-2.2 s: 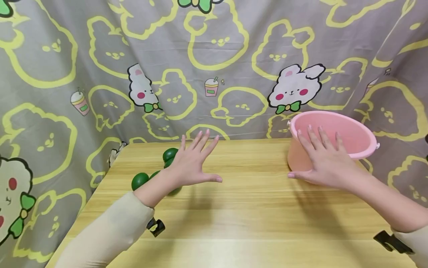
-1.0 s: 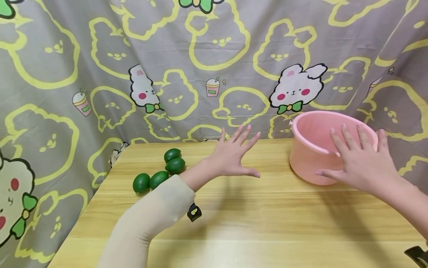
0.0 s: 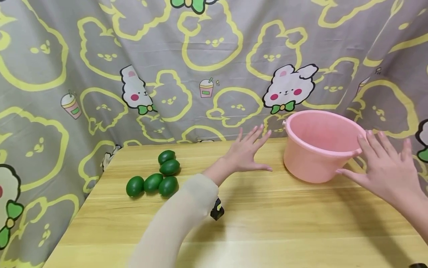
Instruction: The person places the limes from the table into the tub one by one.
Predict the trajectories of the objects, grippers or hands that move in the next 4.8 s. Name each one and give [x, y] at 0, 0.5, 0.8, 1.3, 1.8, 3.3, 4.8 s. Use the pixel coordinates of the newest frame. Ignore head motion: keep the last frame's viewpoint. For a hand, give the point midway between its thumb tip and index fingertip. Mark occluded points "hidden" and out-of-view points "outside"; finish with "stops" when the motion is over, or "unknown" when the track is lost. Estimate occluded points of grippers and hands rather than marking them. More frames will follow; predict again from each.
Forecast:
pink plastic tub: [322, 146] [322, 146] [322, 146] [322, 146] [323, 145] [312, 151] [304, 154]
left hand: [273, 151] [287, 149] [294, 147] [300, 147] [302, 150] [293, 154] [283, 158]
right hand: [351, 155] [362, 156] [359, 155] [359, 157] [356, 155] [351, 163] [346, 164]

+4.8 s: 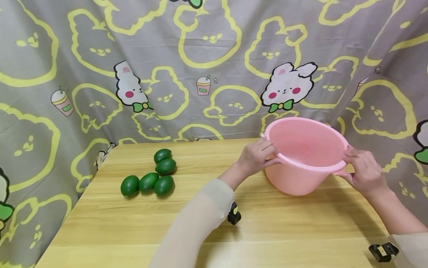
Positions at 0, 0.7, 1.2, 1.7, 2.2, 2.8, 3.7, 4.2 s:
pink plastic tub: [304, 155] [295, 156] [287, 157] [277, 159] [268, 161] [260, 164] [252, 168] [246, 170]
left hand: [282, 158] [274, 161] [266, 163] [258, 166] [248, 171] [241, 175] [231, 182] [226, 188]
right hand: [345, 165] [336, 167] [326, 166] [317, 168] [306, 170] [297, 172] [290, 176] [286, 180]

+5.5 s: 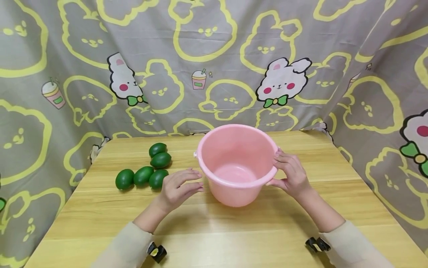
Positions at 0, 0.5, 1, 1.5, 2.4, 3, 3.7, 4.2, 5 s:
green lime: [158, 179] [158, 179] [158, 179] [158, 179] [158, 179] [161, 178] [169, 181] [167, 178] [169, 173]
left hand: [203, 187] [192, 182] [185, 176] [168, 172] [163, 177] [165, 180] [173, 183] [171, 179] [174, 175]

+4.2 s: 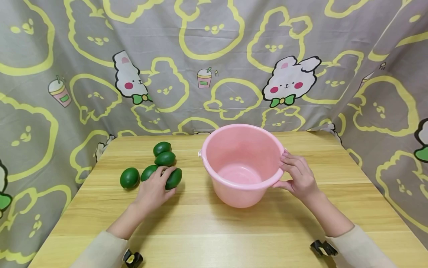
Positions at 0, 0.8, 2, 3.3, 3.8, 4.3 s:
green lime: [172, 179] [174, 175] [190, 151] [231, 155] [229, 166] [229, 166]
left hand: [176, 179] [179, 175] [196, 150] [238, 156] [238, 156] [227, 151]

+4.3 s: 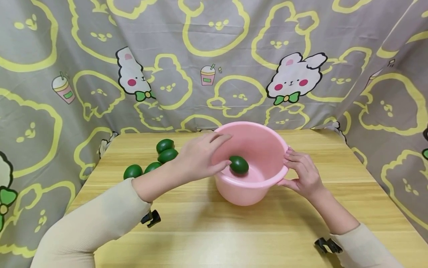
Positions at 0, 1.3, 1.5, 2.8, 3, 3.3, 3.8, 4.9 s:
left hand: [232, 149] [195, 151] [189, 152] [169, 157] [168, 157] [166, 158] [159, 159] [159, 164]

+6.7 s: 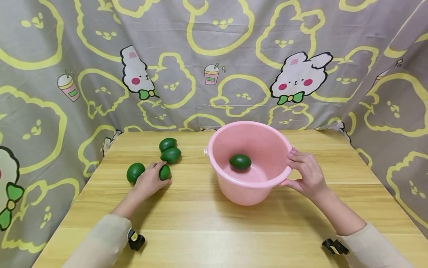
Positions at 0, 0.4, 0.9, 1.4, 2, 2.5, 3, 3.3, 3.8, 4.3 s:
green lime: [162, 173] [162, 172] [165, 171] [169, 168] [174, 167] [176, 165] [179, 161] [180, 160] [183, 156] [191, 152]
left hand: [168, 172] [167, 170] [170, 169] [174, 165] [179, 165] [183, 163] [187, 159] [188, 157] [192, 153] [200, 150]

